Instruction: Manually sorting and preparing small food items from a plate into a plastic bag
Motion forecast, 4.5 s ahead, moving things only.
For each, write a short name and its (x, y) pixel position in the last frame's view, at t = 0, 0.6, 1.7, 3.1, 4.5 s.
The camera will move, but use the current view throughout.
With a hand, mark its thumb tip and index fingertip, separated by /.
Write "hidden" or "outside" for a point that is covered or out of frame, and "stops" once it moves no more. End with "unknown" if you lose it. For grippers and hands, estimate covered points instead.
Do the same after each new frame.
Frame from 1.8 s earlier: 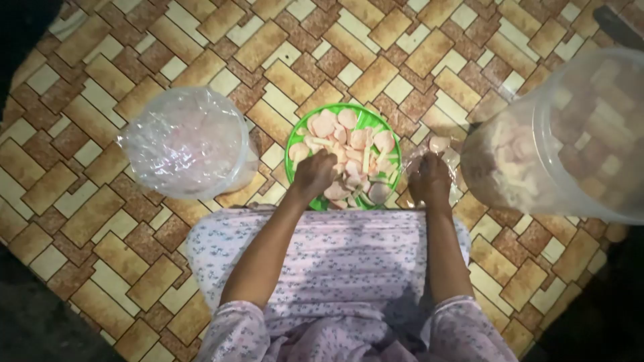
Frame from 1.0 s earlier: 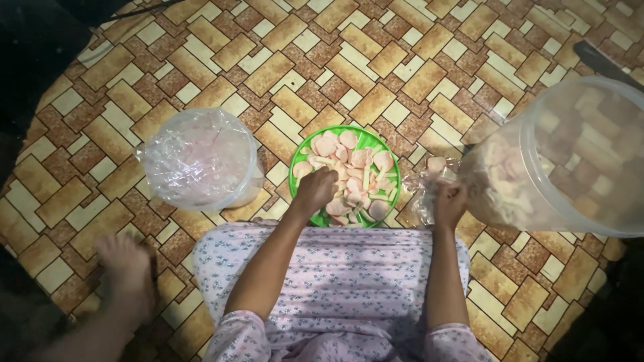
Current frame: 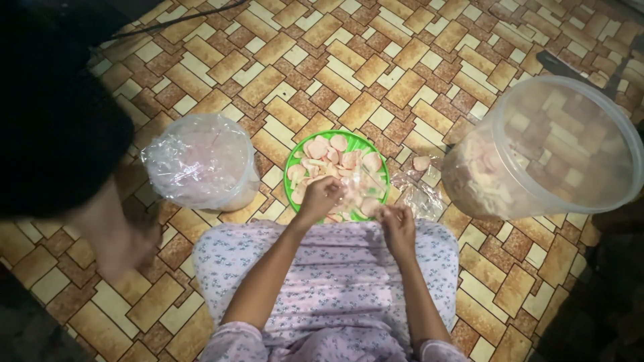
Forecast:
small clear plastic bag: (360, 191) (350, 184) (361, 202) (366, 210) (373, 204)
left hand: (345, 195)/(346, 189) (334, 185)/(333, 189) (345, 190)/(342, 194) (366, 221)/(365, 214) (364, 208)/(347, 165)
right hand: (386, 212)/(392, 209) (423, 246)/(431, 241) (388, 210)/(383, 210) (364, 219)/(366, 215) (388, 229)/(395, 208)

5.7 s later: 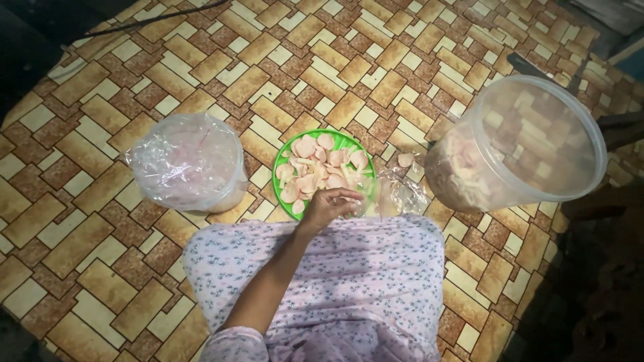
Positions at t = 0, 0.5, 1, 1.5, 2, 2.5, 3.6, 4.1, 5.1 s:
small clear plastic bag: (370, 199) (367, 196) (365, 189) (305, 160) (307, 167) stops
black remote control: hidden hidden hidden (436, 166) (393, 178) (390, 187) (388, 191) (385, 193) (381, 197)
left hand: (356, 205)/(360, 193) (357, 203)/(362, 190) (350, 196)/(353, 183) (292, 166)/(292, 153) (298, 163)/(299, 153) stops

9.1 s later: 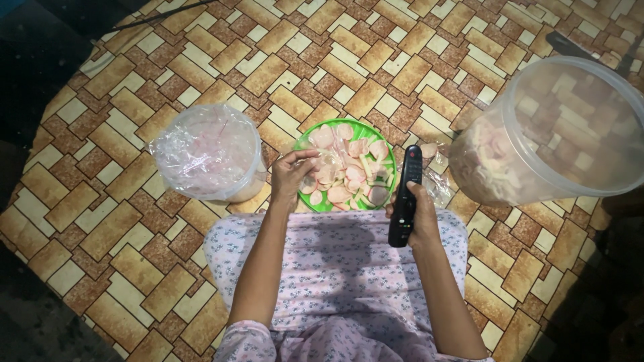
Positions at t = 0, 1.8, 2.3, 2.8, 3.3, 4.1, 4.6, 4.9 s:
small clear plastic bag: (327, 161) (328, 165) (331, 165) (343, 171) (358, 181) (361, 186) stops
left hand: (316, 161)/(315, 151) (318, 165)/(318, 155) (320, 167)/(320, 157) (331, 171)/(333, 165) (341, 183)/(347, 175) (347, 189)/(351, 181) (350, 192)/(355, 183) (352, 196)/(355, 183)

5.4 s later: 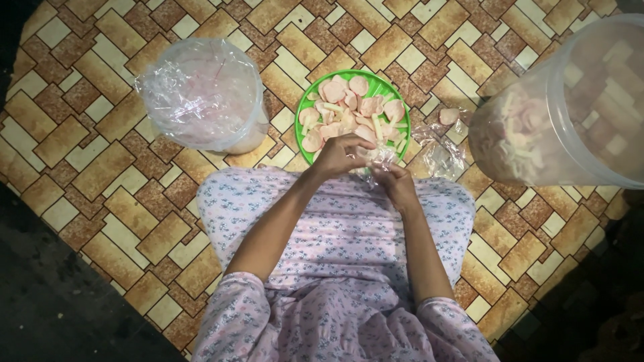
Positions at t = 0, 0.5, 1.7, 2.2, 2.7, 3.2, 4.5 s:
small clear plastic bag: (376, 159) (360, 136) (357, 133) (365, 144) (371, 153) stops
round pink cracker: (387, 160) (387, 160) (387, 160) (383, 152) (375, 157) (371, 155) (366, 160)
left hand: (367, 165)/(373, 147) (348, 133)/(349, 125) (342, 128)/(343, 120) (355, 142)/(357, 137) (362, 157)/(369, 143) (363, 162)/(370, 144) (362, 164)/(373, 143)
right hand: (372, 175)/(373, 164) (377, 162)/(378, 151) (379, 137)/(387, 135) (389, 155)/(395, 154) (385, 154)/(388, 150) (378, 158)/(382, 148) (393, 154)/(396, 154)

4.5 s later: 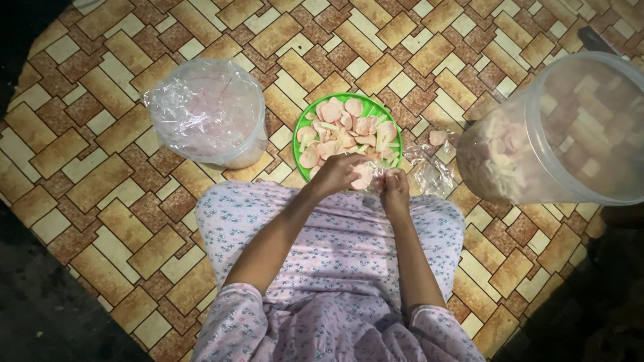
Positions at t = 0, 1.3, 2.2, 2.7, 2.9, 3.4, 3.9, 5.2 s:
small clear plastic bag: (368, 175) (364, 172) (355, 180) (355, 178) (356, 178) (358, 176) (370, 169) (371, 166)
round pink cracker: (361, 178) (354, 178) (349, 188) (347, 187) (347, 187) (350, 184) (362, 173) (361, 170)
left hand: (358, 181)/(369, 162) (353, 168)/(353, 136) (359, 168)/(359, 163) (356, 164)/(356, 167) (355, 163)/(354, 168) (357, 158)/(360, 164) (357, 170)/(357, 162) (359, 163)/(358, 155)
right hand: (387, 173)/(390, 173) (375, 177)/(385, 169) (367, 180)/(368, 175) (367, 179)/(367, 177) (366, 181)/(368, 179) (372, 177)/(373, 177) (388, 172)/(387, 171) (386, 171)/(385, 170)

